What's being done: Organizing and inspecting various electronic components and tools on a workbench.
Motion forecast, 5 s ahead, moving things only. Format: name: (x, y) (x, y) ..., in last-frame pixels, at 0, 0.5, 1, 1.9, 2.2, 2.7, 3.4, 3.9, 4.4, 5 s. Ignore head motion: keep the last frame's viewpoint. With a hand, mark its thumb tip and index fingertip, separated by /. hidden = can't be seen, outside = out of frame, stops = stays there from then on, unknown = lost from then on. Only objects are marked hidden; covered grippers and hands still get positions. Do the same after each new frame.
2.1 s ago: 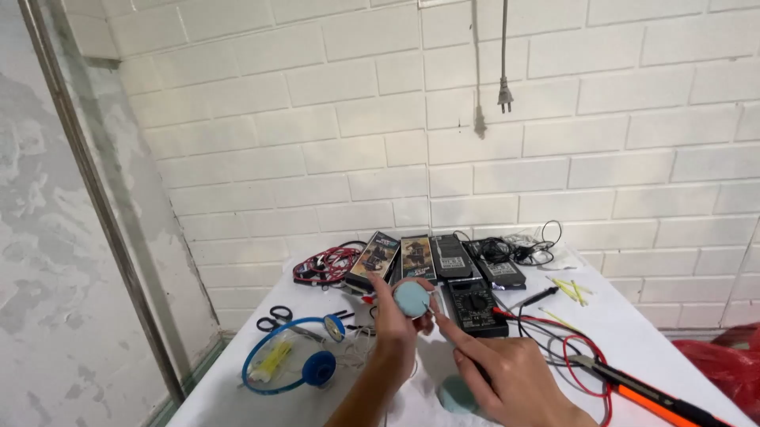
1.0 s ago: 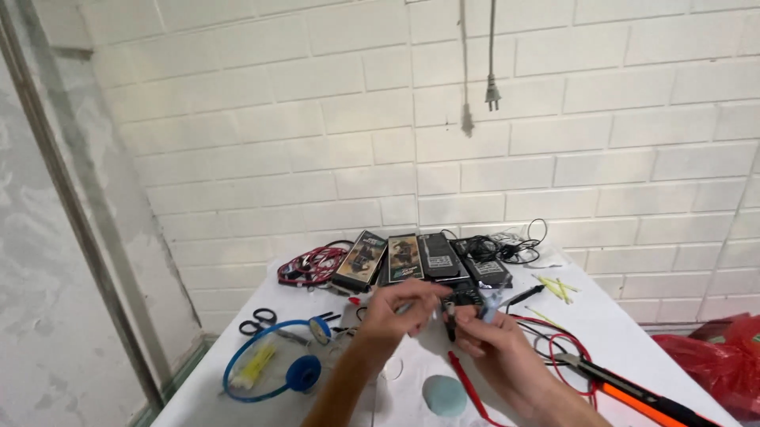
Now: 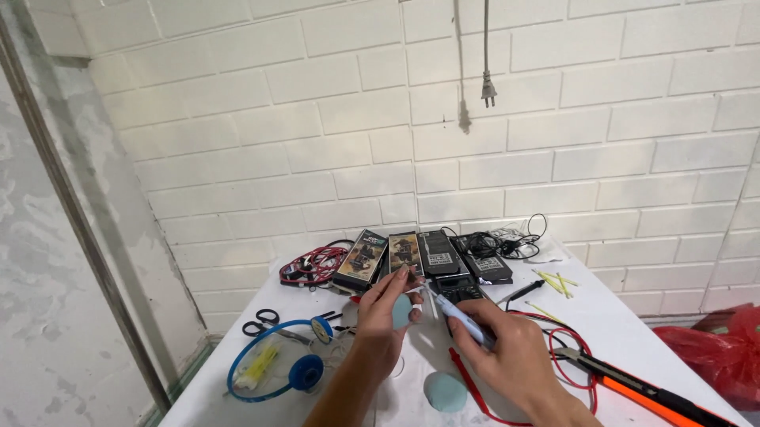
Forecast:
light blue round headphone earpiece with speaker: (401, 312) (406, 314) (410, 315) (422, 319) (420, 320) (398, 308) (403, 311) (408, 317) (400, 312) (405, 288)
small light blue utility knife: (461, 319) (460, 318) (461, 318) (463, 313) (461, 313) (452, 310) (430, 319) (451, 303) (453, 305) (451, 313)
left hand: (406, 271)/(416, 271) (409, 273)/(415, 272) (413, 276)/(424, 275) (435, 289)/(443, 292) (432, 285)/(445, 287) (362, 273)/(412, 273) (351, 276)/(417, 267) (354, 280)/(417, 271) (360, 292)/(418, 260) (385, 267)/(421, 285)
right hand: (456, 324)/(458, 312) (456, 324)/(458, 311) (456, 324)/(457, 310) (457, 317)/(460, 303) (455, 321)/(455, 302) (455, 321)/(448, 299) (440, 337)/(431, 314) (462, 322)/(458, 300) (464, 325)/(456, 306) (456, 331)/(453, 311)

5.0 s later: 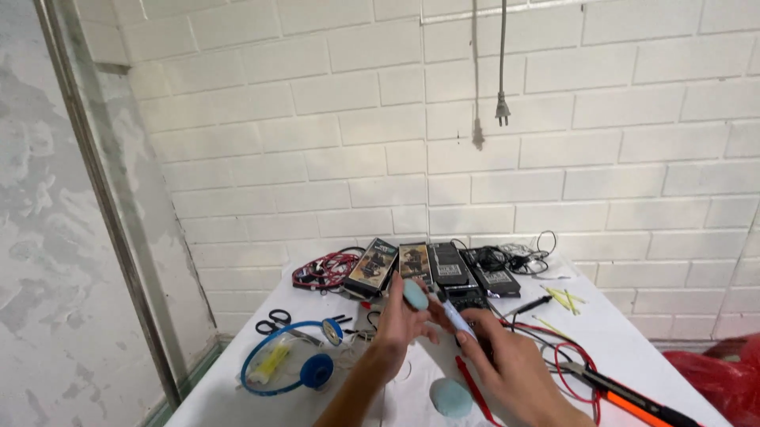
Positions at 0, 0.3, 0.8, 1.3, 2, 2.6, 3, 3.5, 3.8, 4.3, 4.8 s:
light blue round headphone earpiece with speaker: (414, 294) (413, 289) (429, 305) (446, 309) (459, 321) (459, 317) (453, 312) (455, 317) (453, 317) (453, 316) (456, 310)
small light blue utility knife: (457, 320) (462, 318) (469, 302) (489, 308) (500, 315) (507, 309) (492, 316) (492, 314) (487, 313) (486, 308) (512, 293)
left hand: (396, 273)/(430, 292) (388, 274)/(454, 283) (415, 287)/(438, 286) (453, 307)/(452, 286) (462, 320)/(465, 298) (460, 316)/(454, 283) (454, 310)/(454, 295) (457, 312)/(456, 303) (455, 311)/(458, 307) (457, 314)/(454, 305) (454, 306)/(447, 298)
right hand: (462, 337)/(459, 318) (467, 337)/(467, 320) (470, 315)/(466, 306) (458, 316)/(466, 311) (467, 317)/(474, 328) (475, 310)/(473, 313) (464, 320)/(469, 299) (473, 315)/(470, 310) (474, 316)/(474, 312) (470, 316)/(474, 314) (484, 298)/(483, 306)

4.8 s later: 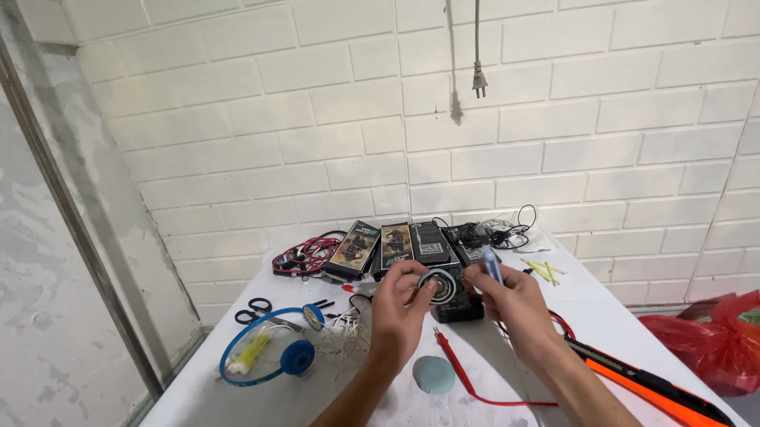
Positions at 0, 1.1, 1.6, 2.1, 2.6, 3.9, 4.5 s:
light blue round headphone earpiece with speaker: (438, 287) (459, 293) (456, 295) (452, 291) (441, 284) (451, 288) (450, 273)
small light blue utility knife: (493, 267) (486, 280) (484, 278) (483, 284) (489, 282) (483, 288) (483, 283)
left hand: (435, 283)/(428, 275) (448, 294)/(447, 282) (449, 297)/(445, 269) (449, 302)/(447, 271) (432, 286)/(427, 261) (449, 291)/(446, 272) (432, 274)/(433, 257)
right hand: (466, 273)/(465, 281) (456, 287)/(455, 274) stops

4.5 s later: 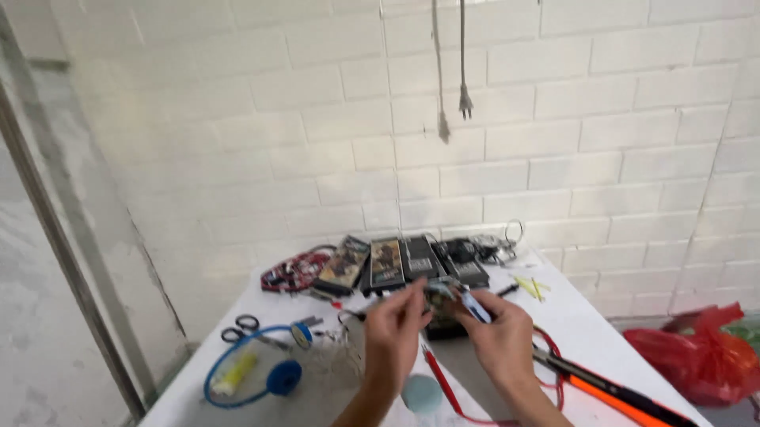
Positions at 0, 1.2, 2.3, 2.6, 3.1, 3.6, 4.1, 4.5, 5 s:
light blue round headphone earpiece with speaker: (441, 297) (399, 285) (402, 291) (405, 296) (407, 298) (411, 300) (415, 307) (410, 301) (408, 305)
small light blue utility knife: (473, 306) (428, 306) (432, 325) (436, 318) (437, 307) (441, 303) stops
left hand: (421, 298)/(423, 280) (388, 285)/(398, 261) (389, 291)/(399, 268) (401, 300)/(403, 271) (415, 319)/(392, 254) (415, 321)/(404, 268) (424, 332)/(418, 278) (419, 318)/(415, 280) (417, 329)/(412, 287)
right hand: (447, 309)/(449, 296) (438, 324)/(433, 300) (430, 335)/(423, 318) (441, 330)/(436, 308) (451, 316)/(439, 299) (458, 313)/(445, 296) stops

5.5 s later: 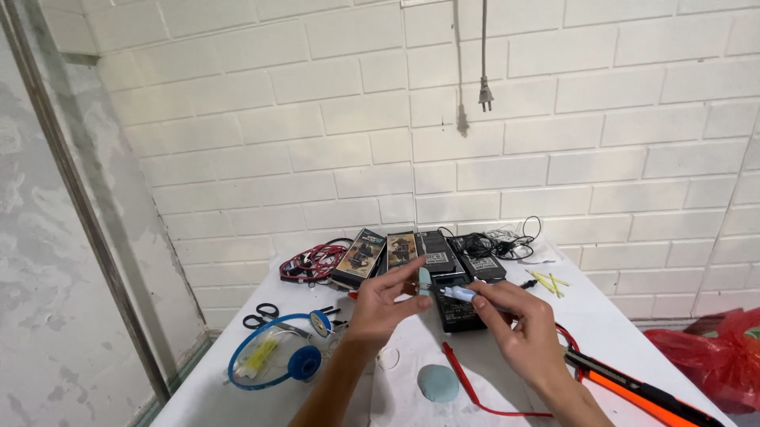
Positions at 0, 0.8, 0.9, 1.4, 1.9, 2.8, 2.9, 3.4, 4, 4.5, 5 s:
light blue round headphone earpiece with speaker: (424, 282) (431, 286) (434, 288) (393, 292) (399, 293) (416, 299) (412, 306) (405, 296) (406, 291) (434, 297) (444, 305)
small light blue utility knife: (462, 294) (467, 288) (478, 284) (457, 294) (464, 292) (497, 274) (518, 261) (537, 352) (493, 277) (497, 286) (503, 289)
left hand: (434, 302)/(423, 256) (440, 302)/(434, 282) (443, 306)/(435, 279) (431, 286)/(422, 286) (432, 291)/(431, 285) (434, 310)/(430, 299) (439, 294)/(428, 307) (431, 290)/(416, 291) (420, 312)/(425, 264) (442, 300)/(447, 279) (450, 302)/(460, 287)
right hand: (475, 300)/(463, 288) (481, 298)/(472, 282) (490, 291)/(480, 278) (465, 304)/(458, 287) (468, 301)/(460, 283) (506, 280)/(493, 267) (526, 264)/(508, 255) (566, 360)/(540, 337) (485, 286)/(482, 260) (452, 303)/(458, 305) (457, 305)/(497, 310)

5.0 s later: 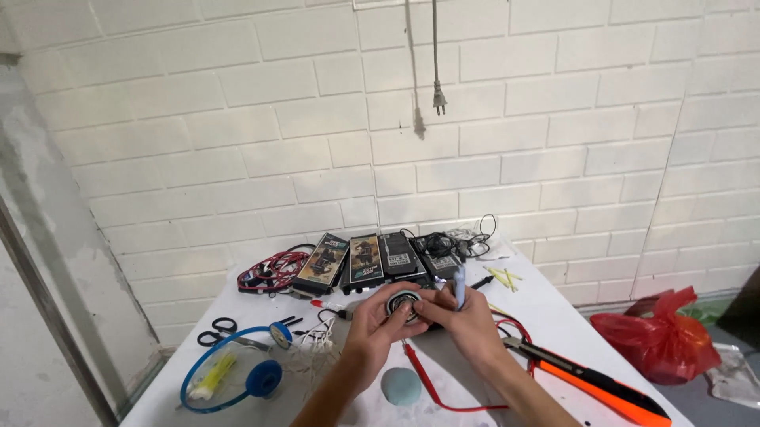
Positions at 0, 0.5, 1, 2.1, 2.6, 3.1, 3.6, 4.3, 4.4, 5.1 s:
light blue round headphone earpiece with speaker: (404, 307) (419, 302) (424, 301) (413, 315) (386, 289) (395, 290) (401, 298) (401, 308) stops
small light blue utility knife: (460, 288) (472, 283) (482, 283) (467, 289) (416, 297) (428, 299) (438, 302) (452, 307) stops
left hand: (409, 305)/(419, 289) (412, 308)/(403, 292) (419, 308)/(404, 290) (428, 334)/(421, 293) (369, 286)/(389, 281) (402, 307)/(393, 274) (411, 319)/(402, 278) (414, 329)/(396, 275) (415, 330)/(398, 275) (415, 333)/(410, 290)
right hand: (417, 306)/(455, 309) (432, 301)/(470, 310) (436, 298)/(477, 311) (426, 318)/(463, 311) (420, 299)/(428, 326) (434, 285)/(417, 316) (430, 299)/(432, 319) (432, 305)/(435, 306) (433, 303)/(436, 306) (429, 309)/(434, 314)

